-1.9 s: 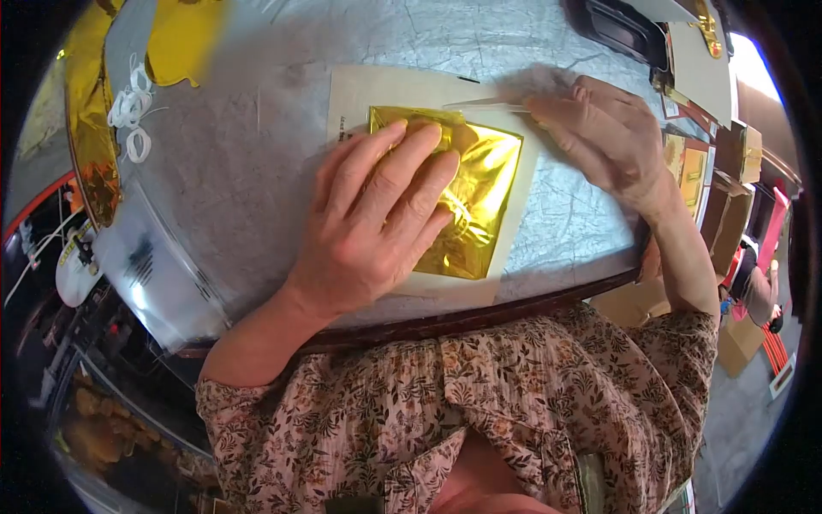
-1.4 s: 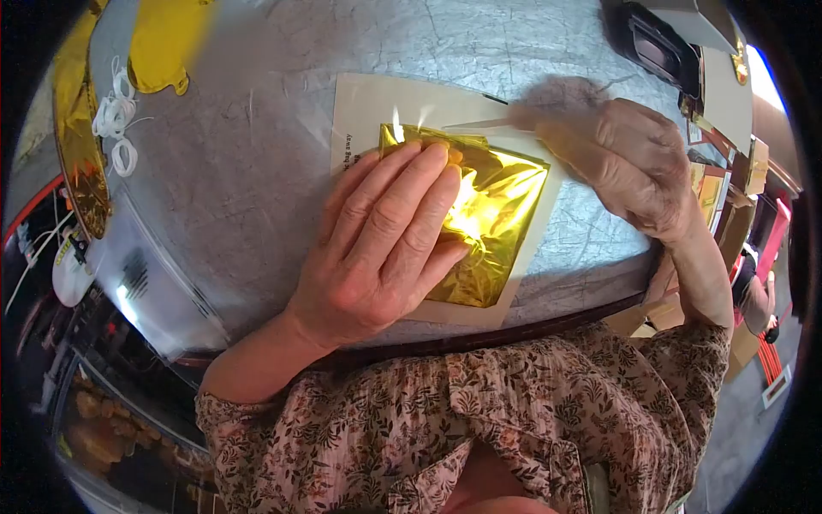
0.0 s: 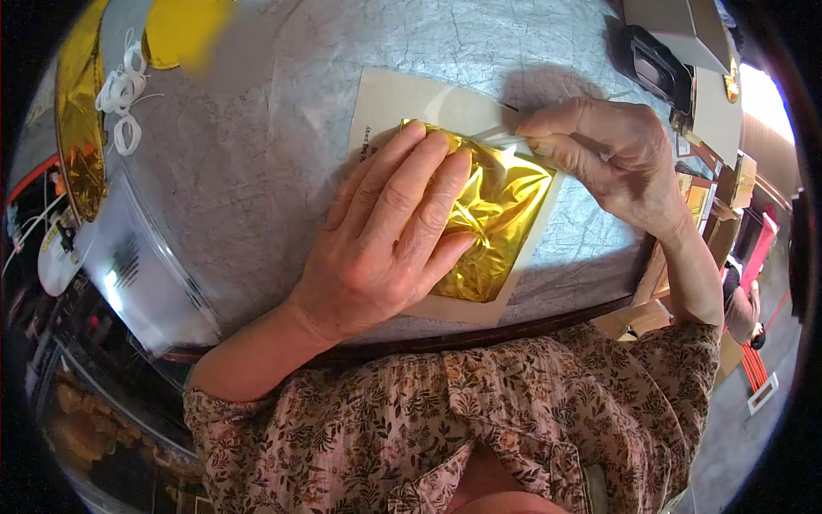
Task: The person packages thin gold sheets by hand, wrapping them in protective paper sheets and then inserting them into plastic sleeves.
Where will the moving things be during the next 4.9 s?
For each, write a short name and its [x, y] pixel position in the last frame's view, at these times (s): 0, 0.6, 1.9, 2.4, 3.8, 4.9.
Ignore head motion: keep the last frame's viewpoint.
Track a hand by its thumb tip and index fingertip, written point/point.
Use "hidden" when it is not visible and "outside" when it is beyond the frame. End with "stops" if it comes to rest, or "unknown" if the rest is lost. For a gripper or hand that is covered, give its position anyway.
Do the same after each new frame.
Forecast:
folded gold foil sheet: [467, 209] [468, 215] [466, 239] [464, 239] [468, 234] [478, 236]
thin translucent straw: [491, 134] [532, 142] hidden hidden hidden hidden
left hand: [448, 231]/[467, 163] [448, 229]/[465, 158] [462, 233]/[470, 168] [454, 227]/[475, 166] [462, 225]/[507, 172] [473, 232]/[496, 175]
right hand: [538, 147]/[529, 132] [576, 153]/[564, 135] [759, 140]/[753, 110] [513, 262]/[528, 226] [499, 275]/[532, 226] [580, 240]/[556, 215]

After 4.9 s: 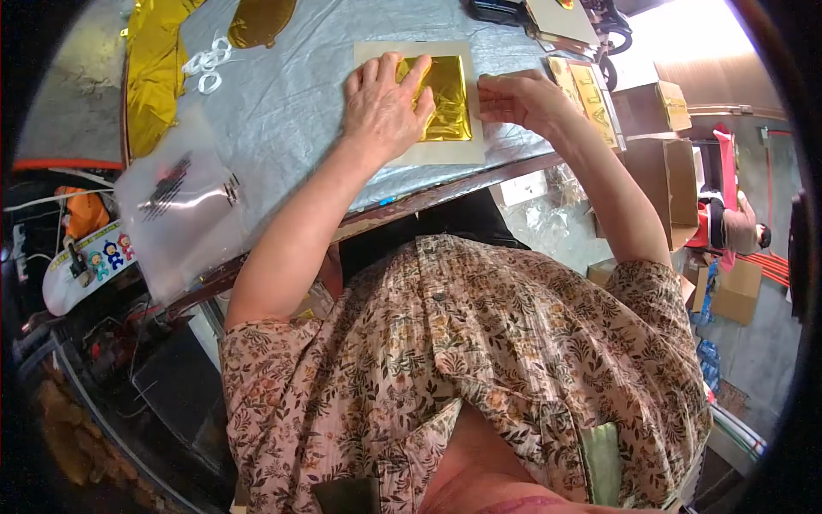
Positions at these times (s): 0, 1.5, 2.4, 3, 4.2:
folded gold foil sheet: [432, 99] [424, 111] [394, 119] [389, 124] [449, 117]
beige paper backing card: [419, 104] [406, 111] [375, 119] [371, 125] [440, 113]
clear plastic sleeve: hidden [332, 89] [377, 114] [375, 119] [449, 114]
left hand: [426, 94]/[425, 60] [365, 104]/[398, 84] [408, 108]/[437, 81] [426, 123]/[469, 91] [422, 135]/[423, 112]
right hand: [484, 76]/[472, 84] [481, 134]/[478, 145] [456, 140]/[451, 154] [457, 145]/[445, 154] [500, 125]/[509, 142]

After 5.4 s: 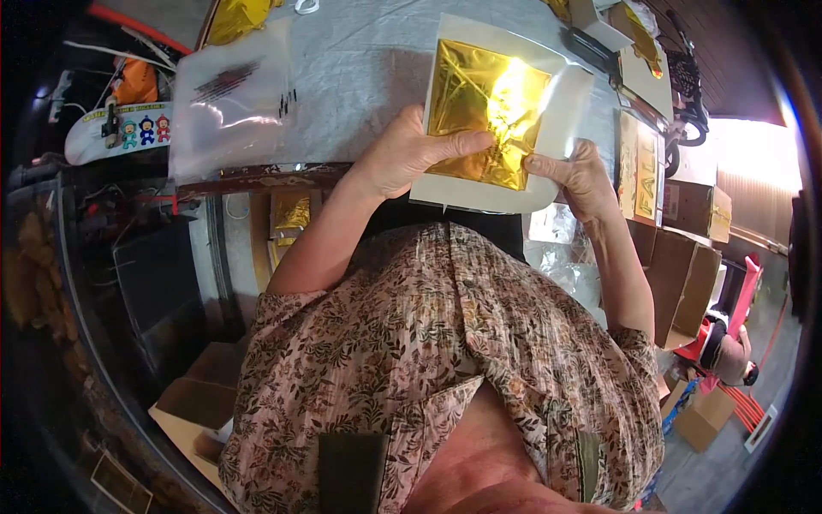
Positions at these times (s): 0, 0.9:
folded gold foil sheet: [485, 116] [506, 99]
beige paper backing card: [489, 116] [502, 91]
clear plastic sleeve: [501, 116] [518, 96]
left hand: [487, 141]/[489, 126] [472, 86]/[486, 67]
right hand: [525, 166]/[524, 141] [568, 147]/[559, 123]

